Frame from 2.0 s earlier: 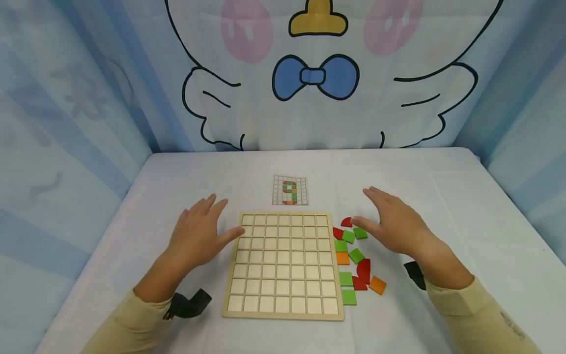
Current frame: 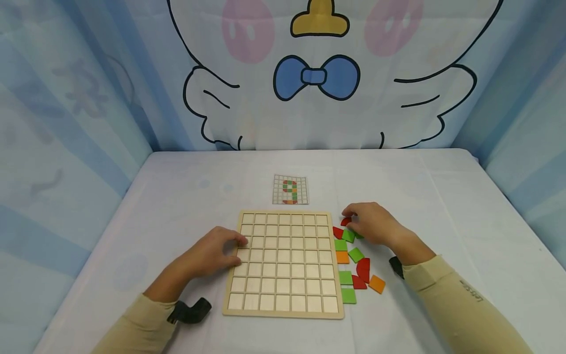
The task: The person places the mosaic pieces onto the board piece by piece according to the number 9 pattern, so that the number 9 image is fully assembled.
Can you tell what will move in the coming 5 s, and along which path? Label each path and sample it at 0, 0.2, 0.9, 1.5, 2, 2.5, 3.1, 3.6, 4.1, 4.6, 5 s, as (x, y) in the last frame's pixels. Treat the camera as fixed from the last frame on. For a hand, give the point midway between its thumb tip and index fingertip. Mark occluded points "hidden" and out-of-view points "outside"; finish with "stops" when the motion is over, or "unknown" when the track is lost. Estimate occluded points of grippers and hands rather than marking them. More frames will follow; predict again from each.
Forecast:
red quarter-circle mosaic piece: (346, 222) (346, 222) (345, 221) (345, 219) (346, 218) (346, 219) (344, 219) (341, 218) (332, 218) (324, 220) (317, 221)
right hand: (347, 220) (347, 220) (347, 219) (348, 218) (345, 218) (344, 217) (342, 217) (339, 216) (331, 216) (322, 219) (317, 219)

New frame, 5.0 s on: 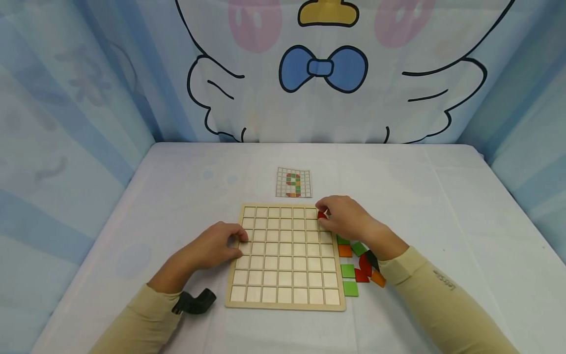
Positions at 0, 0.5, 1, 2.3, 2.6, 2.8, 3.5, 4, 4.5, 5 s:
red quarter-circle mosaic piece: (321, 215) (316, 217) (310, 218) (301, 222) stops
right hand: (320, 213) (314, 214) (309, 216) (299, 218) stops

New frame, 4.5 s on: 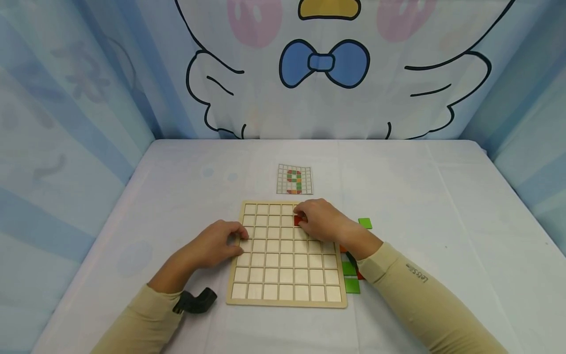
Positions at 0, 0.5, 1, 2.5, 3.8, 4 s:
right hand: (299, 216) (300, 217) (309, 214) (345, 206) (360, 217) (360, 219)

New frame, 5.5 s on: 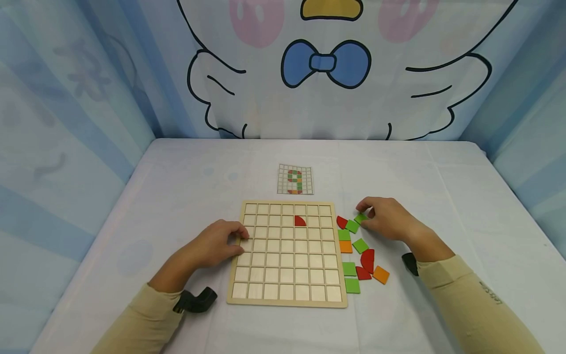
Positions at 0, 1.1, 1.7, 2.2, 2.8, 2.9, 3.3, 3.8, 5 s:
green square mosaic piece: (361, 219) (361, 216) (362, 217) (361, 215) (357, 212) (355, 212) (344, 209) (328, 209) (292, 216)
right hand: (361, 216) (362, 216) (363, 215) (362, 214) (359, 211) (357, 210) (347, 208) (331, 207) (293, 213)

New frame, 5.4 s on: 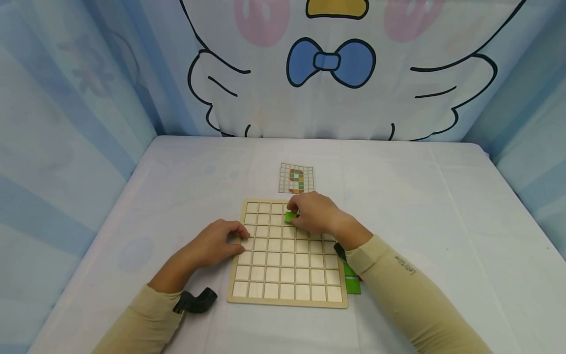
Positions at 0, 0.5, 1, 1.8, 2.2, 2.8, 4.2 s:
right hand: (292, 214) (291, 215) (291, 215) (289, 215) (289, 215) (294, 210) (337, 209)

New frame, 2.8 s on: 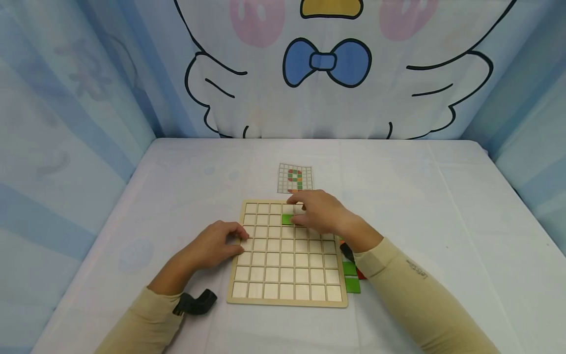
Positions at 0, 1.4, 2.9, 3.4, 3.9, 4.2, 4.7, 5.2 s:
right hand: (292, 210) (335, 209) (341, 216) stops

